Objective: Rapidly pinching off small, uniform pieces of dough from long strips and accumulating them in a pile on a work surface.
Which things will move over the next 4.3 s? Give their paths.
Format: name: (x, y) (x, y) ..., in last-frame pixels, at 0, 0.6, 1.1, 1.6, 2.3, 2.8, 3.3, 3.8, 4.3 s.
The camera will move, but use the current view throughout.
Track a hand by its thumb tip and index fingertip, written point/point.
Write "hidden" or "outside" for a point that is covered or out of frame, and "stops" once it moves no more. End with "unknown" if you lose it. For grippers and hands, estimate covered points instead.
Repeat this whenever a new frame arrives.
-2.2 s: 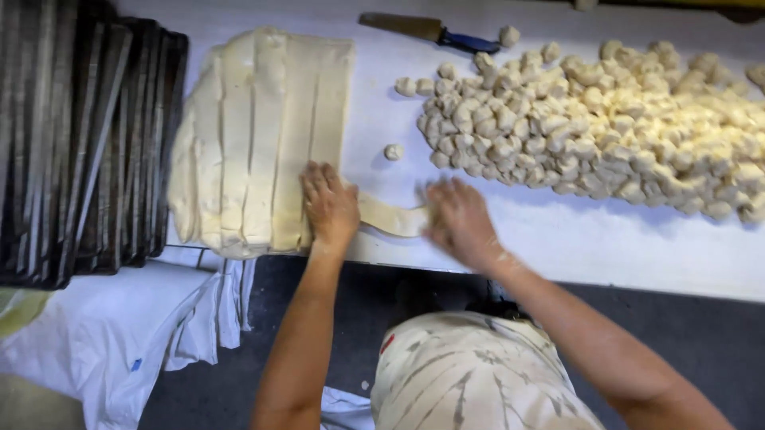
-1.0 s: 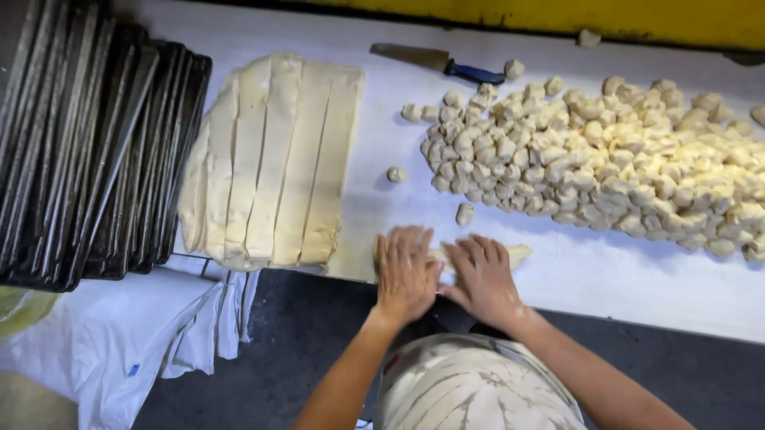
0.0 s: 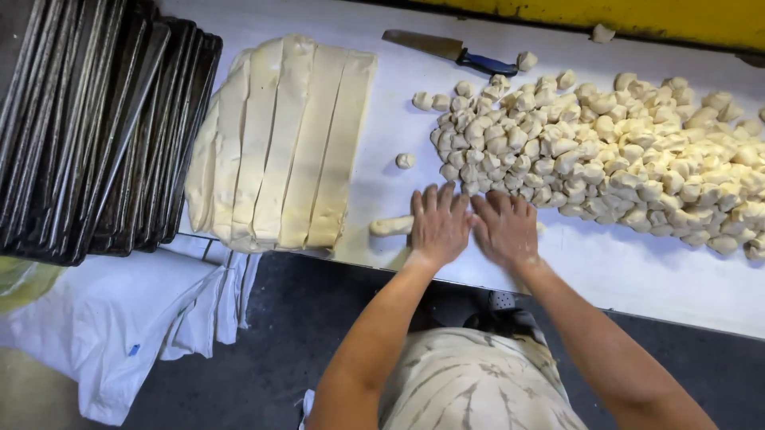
short dough strip: (457, 227) (452, 229) (457, 245) (424, 244) (420, 239) (427, 239) (396, 231) (399, 233) (391, 230)
left hand: (469, 214)/(465, 191) (430, 206)/(424, 186) (439, 253)/(422, 235) (485, 263)/(483, 239) (492, 243)/(485, 246) (482, 252)/(476, 221) (464, 243)/(460, 223) (469, 217)/(461, 198) (452, 240)/(445, 213)
right hand: (470, 218)/(474, 195) (459, 224)/(460, 202) (493, 253)/(494, 235) (502, 259)/(505, 243) (505, 237)/(503, 245) (594, 196)/(622, 187) (473, 216)/(471, 228) (474, 273)/(475, 249) (454, 213)/(455, 227)

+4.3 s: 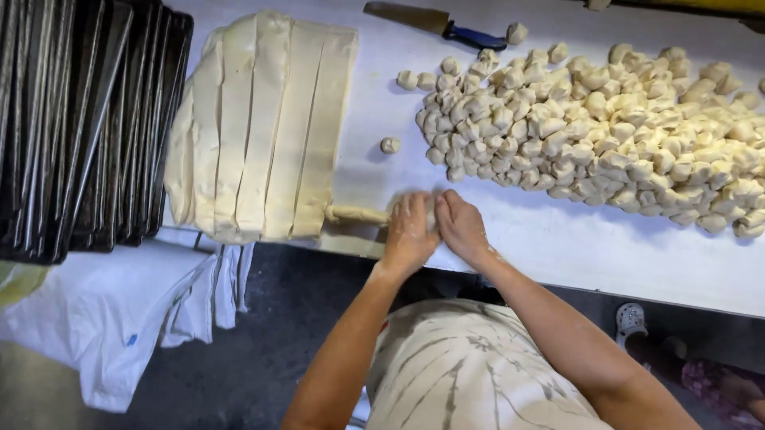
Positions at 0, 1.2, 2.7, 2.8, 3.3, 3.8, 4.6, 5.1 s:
short dough strip: (375, 216) (369, 214) (352, 211) (354, 208) (346, 210) (345, 210) (380, 191) (370, 208)
left hand: (437, 226)/(430, 198) (431, 182)/(426, 188) (414, 202)/(407, 203) (413, 192)/(409, 197) (388, 209)/(381, 192) (407, 218)/(390, 168) (403, 183)/(392, 180) (389, 219)/(384, 200)
right hand: (439, 197)/(440, 211) (437, 230)/(428, 235) (413, 184)/(411, 187) (415, 195)/(406, 208) (386, 187)/(389, 192) (402, 183)/(402, 171) (391, 252)/(386, 253) (384, 188)/(392, 201)

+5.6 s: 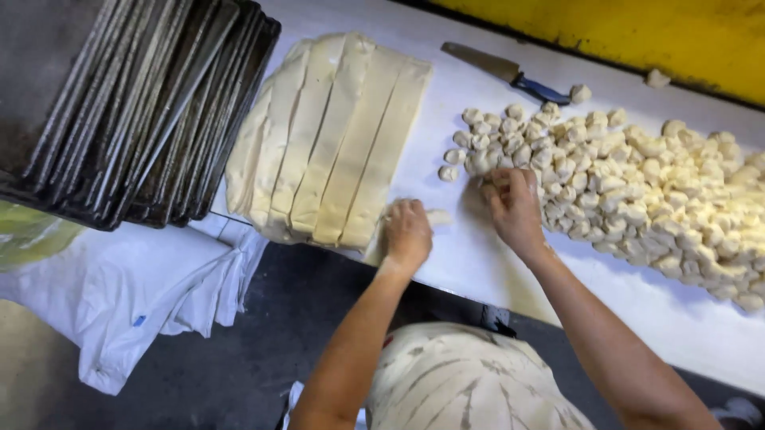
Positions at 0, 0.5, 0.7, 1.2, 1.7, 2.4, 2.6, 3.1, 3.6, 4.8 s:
short dough strip: (428, 217) (430, 232) (422, 205) (450, 219) (445, 226) (446, 221) (437, 224) (431, 208) (427, 194) hidden
blue-handled knife: (509, 73) (509, 73) (509, 73) (509, 73) (509, 73) (509, 73) (509, 73) (509, 73) (509, 73) (499, 57)
left hand: (427, 231)/(415, 208) (440, 231)/(436, 232) (426, 201)/(414, 210) (451, 228)/(450, 213) (448, 233)/(444, 230) (444, 227)/(444, 217) (438, 238)/(428, 202) (428, 231)/(423, 226) (434, 185)/(421, 203) (431, 207)/(419, 217)
right hand: (489, 189)/(497, 177) (445, 213)/(443, 222) (430, 299)/(433, 302) (464, 193)/(451, 210) (454, 217)/(453, 226) (453, 202)/(445, 213) (452, 204)/(450, 213) (419, 203)/(428, 216) (449, 315)/(438, 309) (526, 82)/(532, 65)

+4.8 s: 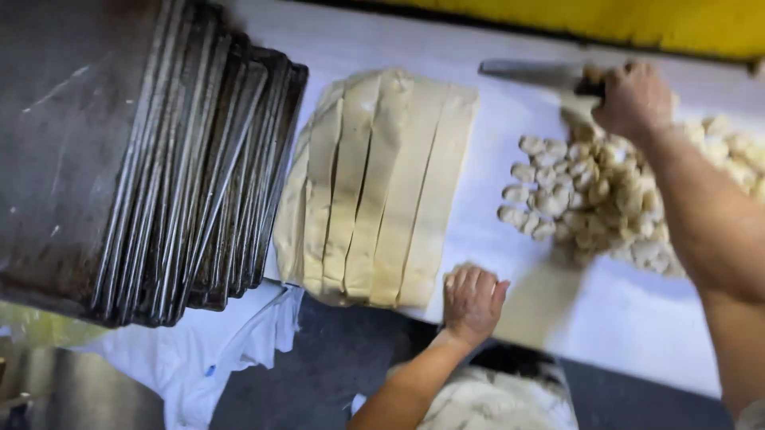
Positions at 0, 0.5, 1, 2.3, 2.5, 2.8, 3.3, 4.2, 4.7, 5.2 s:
blue-handled knife: (567, 78) (488, 221) (494, 214) (429, 136) (409, 225) (393, 316) (393, 333) (354, 205) stops
left hand: (507, 282)/(491, 288) (437, 282)/(428, 294) (383, 279)/(375, 270) (348, 271)/(347, 259) (345, 275)/(342, 261) (354, 310)/(357, 282) (362, 305)/(362, 283) (316, 307)/(325, 297) (393, 293)/(386, 281) (430, 84)/(436, 64)
right hand: (604, 104)/(610, 81) (477, 249)/(480, 247) (487, 241)/(489, 238) (417, 144)/(429, 102) (382, 238)/(400, 199) (368, 337)/(388, 291) (371, 374)/(388, 320) (413, 201)/(416, 185) (463, 96)/(455, 79) (449, 121)/(453, 100)

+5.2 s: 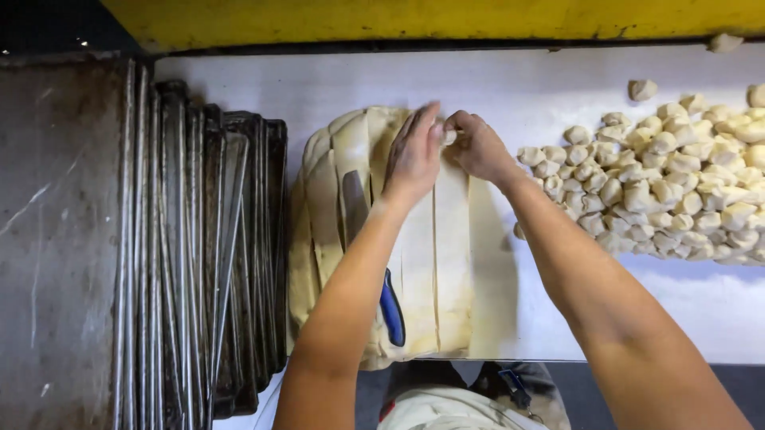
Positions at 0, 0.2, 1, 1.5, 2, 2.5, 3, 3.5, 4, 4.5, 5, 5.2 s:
long dough strip: (452, 233) (456, 241) (597, 400) (756, 375) (723, 378) (720, 366) (725, 396) (760, 371) (693, 406) (543, 368) (548, 366) (572, 349)
left hand: (437, 126)/(438, 105) (484, 122)/(488, 114) (572, 327)/(588, 325) (601, 363)/(555, 334) (610, 321)/(564, 324) (578, 308)/(576, 276) (589, 365)/(552, 331) (718, 389)/(708, 323) (614, 376)/(579, 357) (595, 341)/(559, 330) (618, 344)/(611, 319) (622, 289)/(609, 266)
right hand: (449, 151)/(449, 129) (477, 165)/(508, 116) (509, 335)/(496, 314) (716, 357)/(715, 302) (615, 317)/(611, 317) (577, 327)/(567, 288) (586, 360)/(586, 323) (719, 368)/(730, 315) (644, 375)/(640, 346) (596, 358)/(596, 322) (604, 369)/(615, 321) (605, 309)/(611, 268)

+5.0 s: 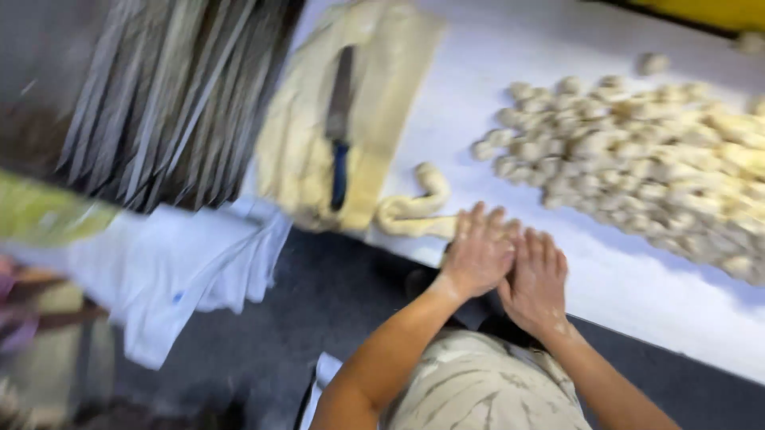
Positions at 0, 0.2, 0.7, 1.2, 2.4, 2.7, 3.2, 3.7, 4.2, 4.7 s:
long dough strip: (436, 225) (453, 215) (461, 236) (457, 223) (448, 231) (436, 234) (467, 260) (455, 258) (441, 249) (442, 244)
left hand: (513, 251)/(515, 227) (535, 206)/(532, 184) (532, 273)/(525, 251) (555, 228)/(549, 207) (517, 262)/(513, 239) (493, 271)/(484, 251) (546, 290)/(545, 247) (561, 270)/(562, 255) (559, 240)/(555, 236) (535, 250)/(536, 238)
right hand: (496, 276)/(520, 237) (518, 228)/(536, 192) (552, 284)/(549, 257) (532, 247)/(548, 212) (556, 275)/(561, 254) (522, 285)/(537, 247) (589, 279)/(608, 254) (573, 244)/(566, 258) (588, 259)/(577, 260) (548, 227)/(538, 236)

